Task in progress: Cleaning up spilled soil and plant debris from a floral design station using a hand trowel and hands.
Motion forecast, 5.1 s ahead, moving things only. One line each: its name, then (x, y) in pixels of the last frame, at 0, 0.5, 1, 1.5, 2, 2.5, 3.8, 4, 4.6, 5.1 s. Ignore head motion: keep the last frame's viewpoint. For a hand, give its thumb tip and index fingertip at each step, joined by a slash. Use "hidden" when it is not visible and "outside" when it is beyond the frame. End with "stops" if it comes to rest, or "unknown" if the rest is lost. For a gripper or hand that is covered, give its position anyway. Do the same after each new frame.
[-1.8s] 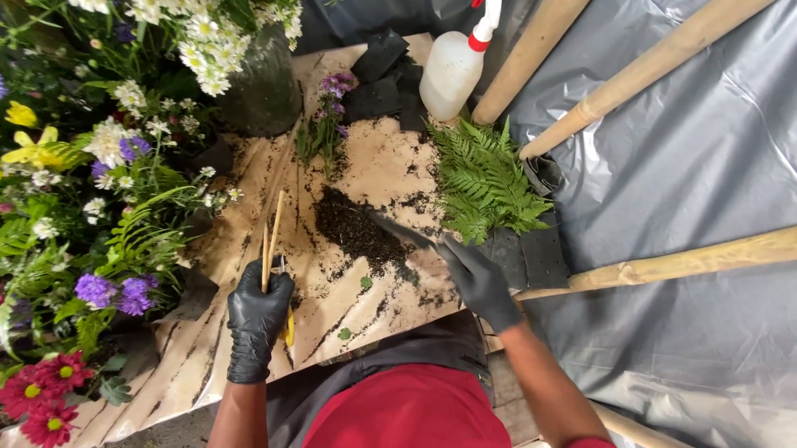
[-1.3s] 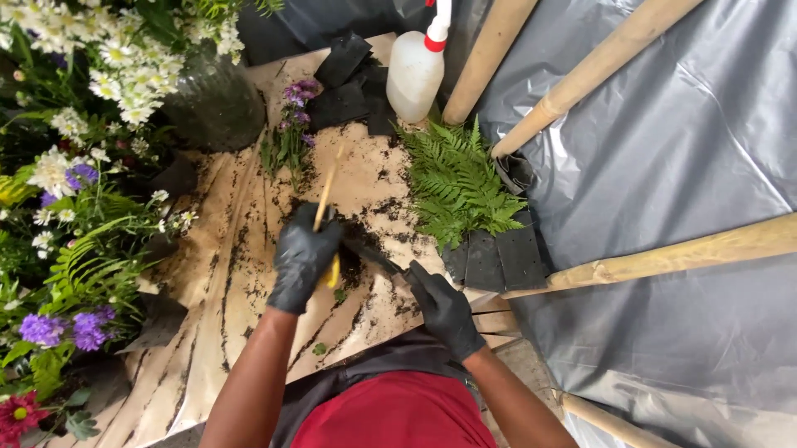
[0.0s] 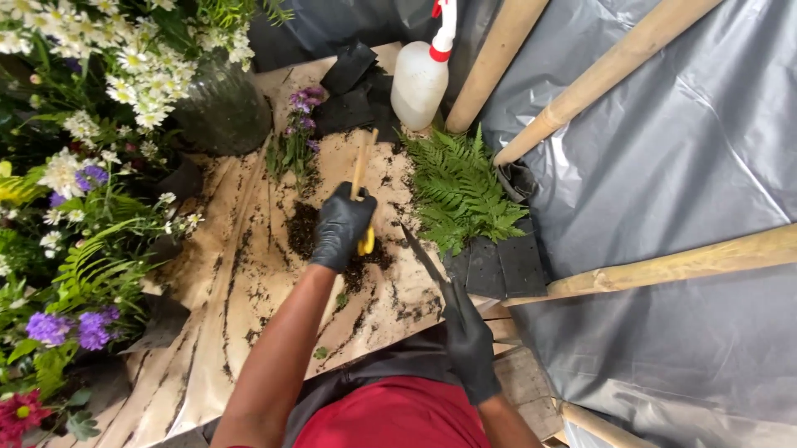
black hand trowel: (426, 261) (490, 272) (402, 280) (397, 261) (387, 253) (385, 252) (353, 250) (356, 258) stops
yellow-handled scissors: (366, 240) (431, 247) (420, 243) stops
pair of wooden sticks: (362, 164) (417, 187) (400, 215) stops
pile of dark soil: (311, 231) (311, 231) (333, 254) (325, 249) (324, 249) (327, 250) (342, 248) (331, 247) (327, 242) (327, 242)
left hand: (368, 199)/(365, 197) (422, 214)/(414, 213) (317, 206)/(304, 188) (309, 223)/(302, 204) (304, 222)/(303, 206) (309, 222)/(305, 208) (333, 218)/(318, 199) (312, 225)/(300, 208) (280, 227)/(260, 225) (279, 235)/(262, 219)
right hand: (447, 308)/(446, 282) (500, 328)/(511, 303) (427, 318)/(431, 292) (421, 301)/(426, 276) (411, 293)/(416, 266) (407, 290)/(415, 268) (370, 292)/(368, 265) (367, 287)/(374, 266) (359, 116)/(373, 107) (380, 103)/(381, 100)

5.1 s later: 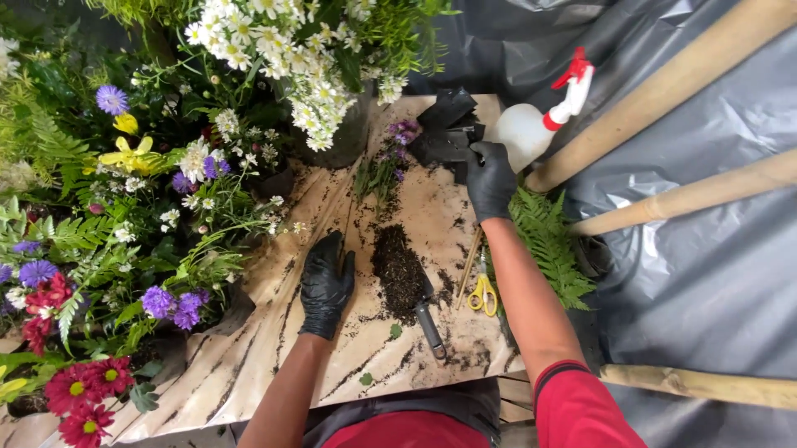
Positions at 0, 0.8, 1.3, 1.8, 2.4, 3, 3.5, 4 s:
black hand trowel: (422, 302) (422, 302) (422, 302) (428, 292) (433, 281) (445, 289) (415, 281) (381, 281)
small black plastic planting bag: (463, 159) (362, 297) (365, 297) (355, 280) (359, 273) (369, 270) stops
pile of dark soil: (398, 270) (398, 270) (398, 270) (398, 270) (400, 267) (421, 285) (396, 281) (391, 314)
left hand: (351, 250)/(339, 231) (359, 287)/(351, 280) (349, 283)/(346, 277) (337, 274)/(331, 273) (342, 269)/(332, 275) (354, 264)/(349, 267) (365, 265)/(361, 264) (359, 266)/(355, 265)
right hand: (472, 147)/(474, 146) (377, 304)/(370, 295) (363, 322)/(358, 299) (400, 321)/(410, 287) (421, 308)/(430, 285) (468, 311)/(465, 291) (433, 289)/(430, 273) (399, 275)/(408, 278)

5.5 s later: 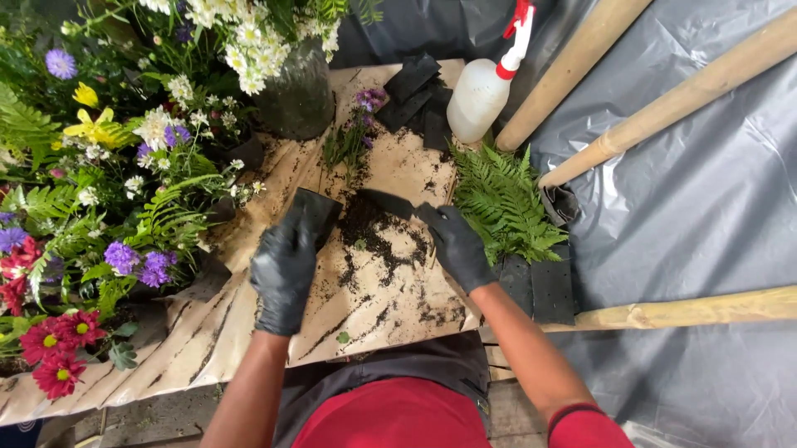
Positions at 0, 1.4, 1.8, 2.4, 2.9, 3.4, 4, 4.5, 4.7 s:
black hand trowel: (395, 205) (393, 228) (398, 243) (401, 241) (406, 223) (358, 235) (309, 236) (401, 201) (397, 203)
small black plastic planting bag: (314, 217) (305, 210) (305, 210) (308, 213) (325, 220) (313, 240) (298, 242) (322, 251) (325, 251)
pile of dark soil: (365, 227) (382, 244) (380, 240) (378, 234) (386, 218) (351, 231) (352, 214) stops
left hand: (310, 221)/(310, 226) (361, 210)/(342, 195) (381, 203)/(366, 182) (305, 180)/(295, 181) (322, 203)/(322, 195) (310, 223)/(319, 230) (288, 252)/(278, 226) (312, 238)/(309, 222) (320, 234)/(319, 230)
right hand: (430, 226)/(420, 206) (408, 281)/(411, 251) (402, 278)/(404, 255) (426, 272)/(423, 248) (448, 245)/(440, 223) (402, 235)/(391, 221) (364, 234)/(359, 240) (428, 223)/(428, 208) (410, 223)/(416, 209)

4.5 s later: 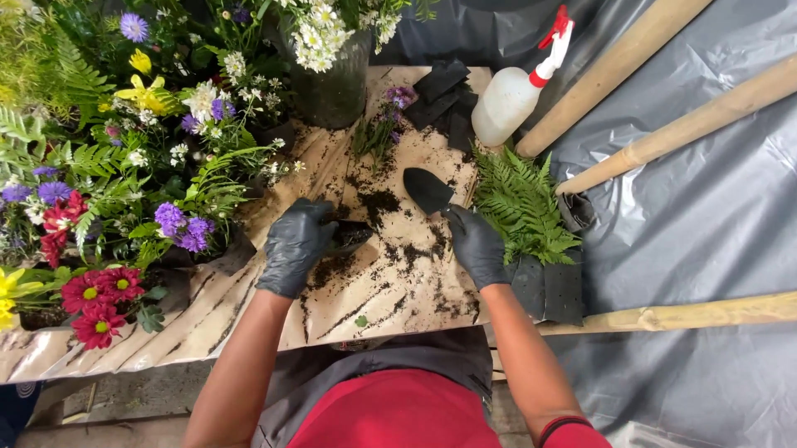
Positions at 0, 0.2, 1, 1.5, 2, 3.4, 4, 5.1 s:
black hand trowel: (432, 194) (429, 195) (427, 196) (427, 196) (424, 197) (381, 220) (383, 197) (452, 199)
small black plastic planting bag: (347, 238) (350, 238) (339, 240) (353, 244) (342, 244) (308, 206) (315, 195) (315, 195)
pile of dark soil: (379, 204) (379, 204) (379, 204) (379, 204) (379, 204) (371, 234) (366, 224) (386, 215)
left hand: (340, 225)/(337, 208) (347, 221)/(345, 218) (319, 232)/(316, 227) (346, 224)/(342, 224) (337, 228)/(338, 223) (292, 189)/(285, 191) (318, 247)/(298, 232) (374, 227)/(360, 204)
right hand: (451, 219)/(451, 205) (433, 218)/(440, 206) (365, 246)/(361, 243) (410, 224)/(424, 205) (437, 217)/(437, 202) (414, 241)/(396, 228) (404, 217)/(391, 206) (455, 232)/(462, 212)

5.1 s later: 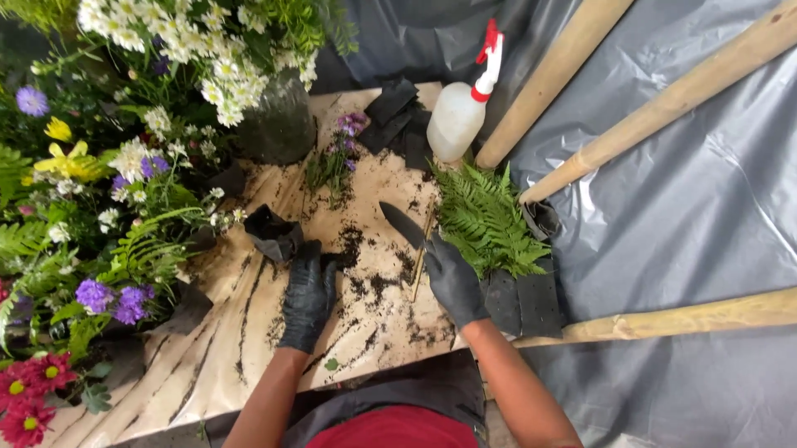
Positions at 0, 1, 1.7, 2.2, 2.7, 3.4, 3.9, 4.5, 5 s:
black hand trowel: (406, 228) (364, 260) (374, 266) (340, 231) (323, 242) (406, 226) (412, 223) (382, 139) (367, 154)
small black plastic planting bag: (273, 234) (273, 234) (276, 236) (279, 238) (296, 244) (282, 246) (274, 254) stops
bunch of small purple flower sprigs: (334, 158) (334, 158) (334, 158) (334, 158) (334, 158) (334, 158) (347, 136) (330, 132) (323, 119)
pile of dark soil: (349, 246) hidden (357, 263) (320, 234) (306, 249) (356, 274) stops
left hand: (337, 261)/(320, 238) (342, 237)/(334, 225) (284, 258)/(260, 229) (303, 254)/(298, 249) (301, 270)/(307, 265) (310, 250)/(310, 238) (353, 168)/(312, 142) (327, 167)/(316, 164) (324, 151)/(312, 143)
right hand: (422, 255)/(427, 234) (371, 290)/(376, 274) (399, 285)/(399, 279) (374, 238)/(376, 232) (344, 238)/(353, 237) (439, 252)/(432, 233) (442, 252)/(437, 232) (402, 159)/(397, 140) (387, 173)/(382, 157)

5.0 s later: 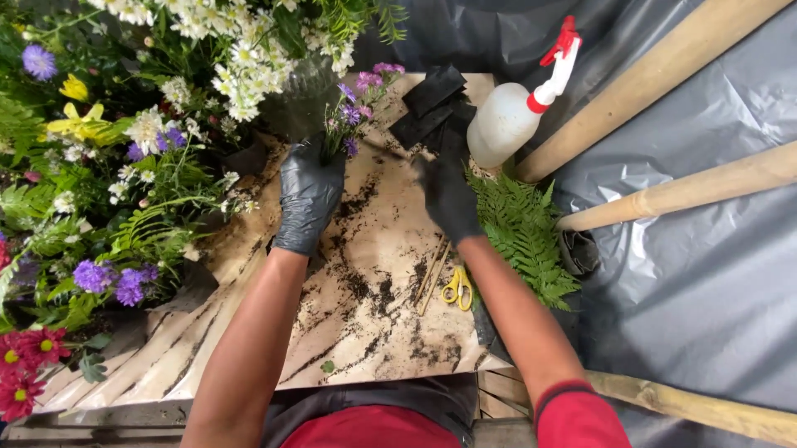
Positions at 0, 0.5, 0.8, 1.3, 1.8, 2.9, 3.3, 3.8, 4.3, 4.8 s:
black hand trowel: (396, 153) (381, 221) (399, 170) (405, 242) (381, 233) (339, 201) (321, 226) (336, 262) (358, 272) (330, 308)
small black plastic planting bag: (284, 247) (284, 247) (284, 247) (284, 247) (298, 247) (282, 283) (274, 283) (281, 251) (311, 221) (312, 217)
bunch of small purple flower sprigs: (352, 112) (373, 108) (374, 112) (380, 134) (372, 160) stops
pile of dark soil: (369, 290) (369, 290) (369, 290) (369, 290) (369, 290) (369, 290) (369, 290) (343, 292) (361, 298) (340, 286)
left hand: (349, 148)/(338, 136) (371, 142)/(356, 131) (378, 141)/(363, 133) (377, 166)/(364, 159) (305, 224)/(282, 210) (267, 277)/(267, 270) (252, 281)/(253, 273) (265, 243)/(271, 238) (294, 198)/(292, 213) (282, 201)/(290, 222)
right hand: (414, 178)/(413, 158) (409, 237)/(406, 221) (421, 199)/(415, 177) (436, 276)/(431, 263) (423, 258)/(415, 236) (378, 225)/(366, 199) (365, 245)/(352, 223) (389, 281)/(375, 262) (400, 304)/(391, 278) (366, 348)/(359, 317)

